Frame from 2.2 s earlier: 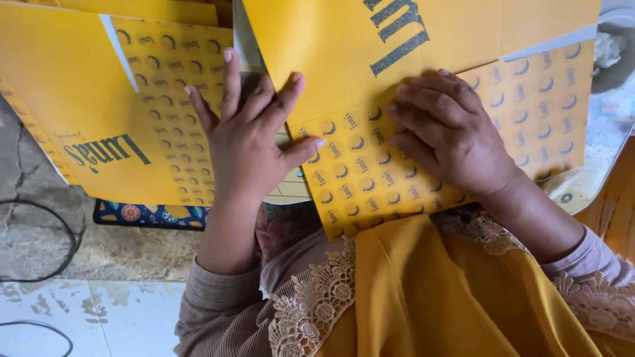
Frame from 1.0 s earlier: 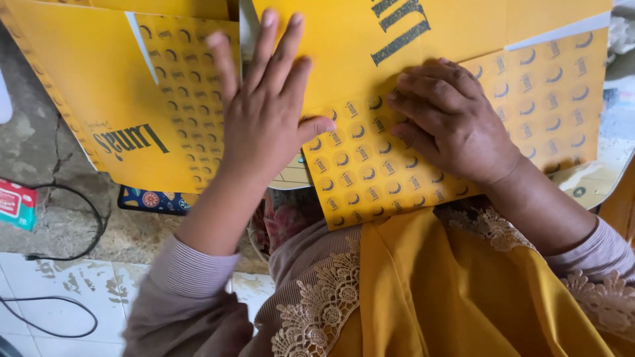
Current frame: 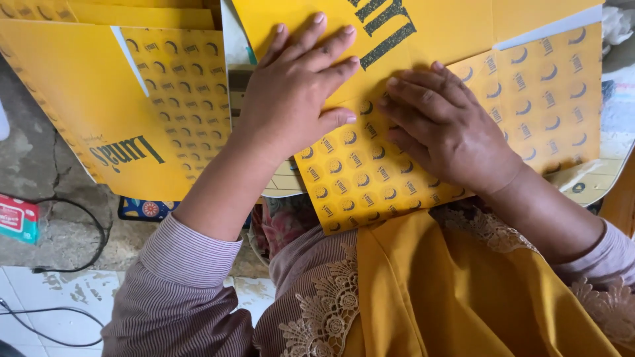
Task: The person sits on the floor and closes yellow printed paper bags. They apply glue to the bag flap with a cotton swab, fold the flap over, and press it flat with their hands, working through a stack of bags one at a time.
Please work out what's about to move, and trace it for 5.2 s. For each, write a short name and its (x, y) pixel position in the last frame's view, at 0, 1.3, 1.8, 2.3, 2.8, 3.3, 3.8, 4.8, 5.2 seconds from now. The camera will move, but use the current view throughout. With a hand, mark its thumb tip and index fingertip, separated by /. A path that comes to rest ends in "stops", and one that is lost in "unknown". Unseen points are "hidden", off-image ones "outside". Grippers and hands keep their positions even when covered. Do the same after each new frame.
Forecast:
yellow printed paper bag: (417, 81) (407, 73) (408, 72) (407, 73) (406, 74) (405, 73) (407, 72) (408, 77) (413, 80)
left hand: (354, 110)/(352, 60) (358, 100)/(350, 61) (357, 98)/(350, 64) (357, 98)/(353, 39) (379, 95)/(362, 57) (378, 94)/(361, 55) (381, 101)/(362, 59) (370, 101)/(349, 19) (316, 134)/(294, 82)
right hand: (391, 130)/(384, 99) (400, 143)/(391, 104) (397, 144)/(390, 104) (397, 144)/(390, 104) (396, 145)/(390, 103) (398, 135)/(421, 82) (434, 119)/(452, 69) (404, 126)/(427, 74) (409, 122)/(432, 76)

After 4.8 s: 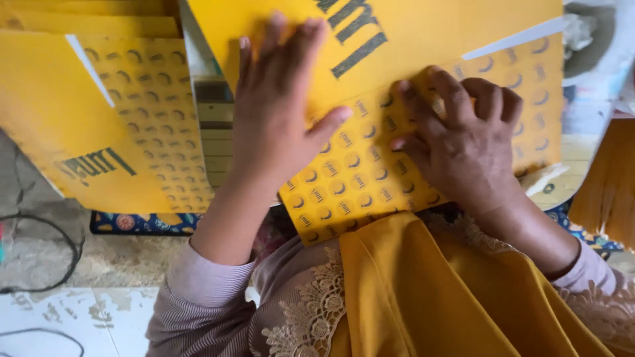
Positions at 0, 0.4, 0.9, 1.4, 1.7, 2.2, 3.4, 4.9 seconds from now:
small white tissue wad: (542, 180) (542, 180) (542, 180) (542, 180) (542, 180) (542, 180) (370, 69) (368, 86)
left hand: (347, 107)/(315, 28) (293, 143)/(266, 92) (291, 143)/(262, 95) (378, 110)/(369, 35) (377, 98)/(366, 38) (367, 86)/(367, 31) (359, 82)/(372, 32) (384, 108)/(374, 30)
right hand: (381, 132)/(401, 79) (387, 127)/(407, 80) (386, 130)/(407, 82) (386, 131)/(402, 81) (385, 131)/(402, 81) (401, 133)/(403, 92) (374, 113)/(360, 87) (374, 145)/(367, 114)

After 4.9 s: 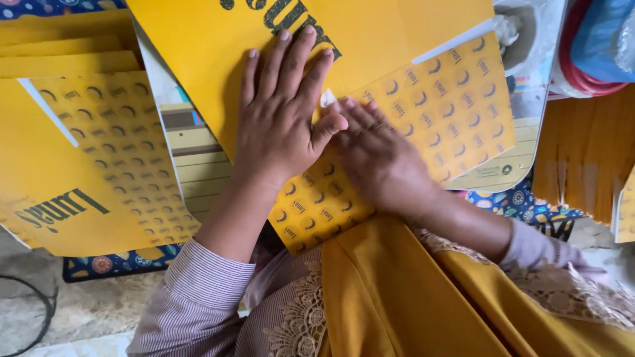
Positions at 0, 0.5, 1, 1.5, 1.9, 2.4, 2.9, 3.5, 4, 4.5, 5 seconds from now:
small white tissue wad: (328, 99) (347, 89) (368, 79) (341, 92) (361, 86) (365, 93) (353, 88) (344, 95) (316, 105) (343, 102) (420, 64)
left hand: (346, 118)/(327, 48) (341, 128)/(323, 42) (243, 141)/(261, 24) (317, 110)/(292, 38) (341, 121)/(319, 47) (344, 125)/(317, 45) (336, 120)/(319, 42) (336, 124)/(320, 49) (327, 111)/(318, 47) (336, 122)/(318, 45) (347, 127)/(317, 47)
right hand: (342, 154)/(332, 125) (321, 171)/(307, 146) (378, 133)/(364, 102) (360, 133)/(343, 104) (373, 134)/(358, 103) (370, 143)/(361, 112) (361, 129)/(350, 105) (367, 129)/(340, 116) (328, 161)/(320, 120) (336, 162)/(340, 121) (430, 102)/(422, 79)

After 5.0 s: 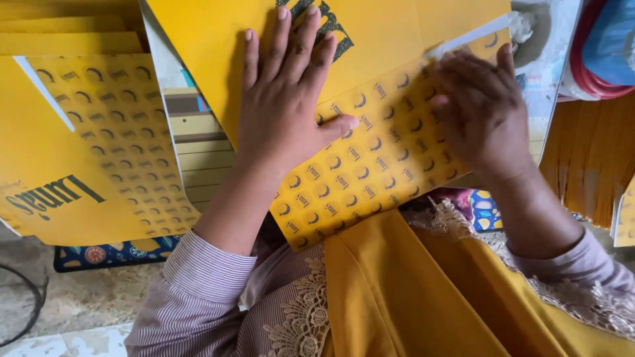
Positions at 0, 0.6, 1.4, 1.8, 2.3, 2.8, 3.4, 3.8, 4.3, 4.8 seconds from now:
small white tissue wad: (435, 55) (344, 83) (336, 93) (375, 78) (424, 60) (444, 53) (365, 84) (408, 48) (365, 81) (338, 114)
left hand: (355, 118)/(330, 33) (336, 115)/(331, 35) (351, 115)/(330, 34) (345, 112)/(333, 35) (359, 116)/(337, 30) (363, 117)/(339, 32) (350, 118)/(337, 33) (357, 119)/(335, 35) (324, 104)/(326, 29) (326, 24)/(327, 50)
right hand: (442, 95)/(434, 72) (342, 150)/(340, 104) (379, 158)/(361, 78) (358, 172)/(331, 82) (445, 122)/(459, 33) (459, 113)/(476, 37) (367, 167)/(382, 87) (401, 134)/(419, 59) (369, 158)/(374, 88) (361, 180)/(349, 116)

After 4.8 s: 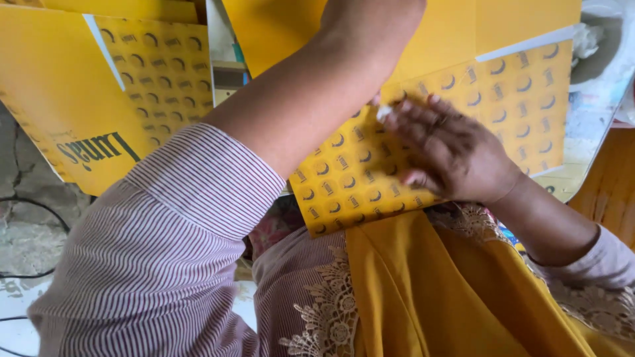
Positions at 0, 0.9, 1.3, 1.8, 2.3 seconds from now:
yellow printed paper bag: (399, 83) (410, 81) (404, 80) (392, 87) (412, 95)
left hand: (385, 24)/(381, 50) (316, 55)/(316, 70) outside/(385, 29) outside/(398, 24) (261, 63)/(229, 39)
right hand: (398, 182)/(395, 118) (276, 228)/(297, 166) (349, 173)/(360, 110) (342, 185)/(346, 143) (351, 188)/(343, 156)

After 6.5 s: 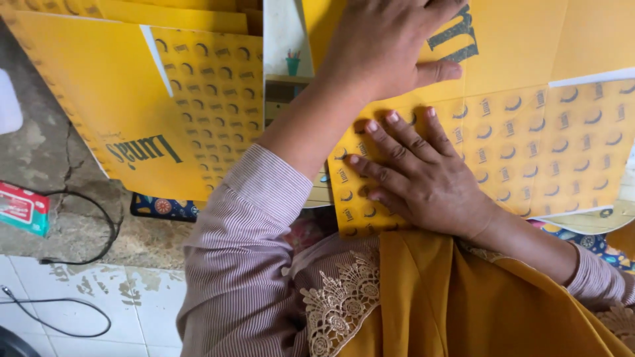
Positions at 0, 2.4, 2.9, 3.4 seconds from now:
right hand: (366, 189)/(349, 151) (371, 193)/(365, 148) (375, 200)/(385, 123) (377, 202)/(386, 125)

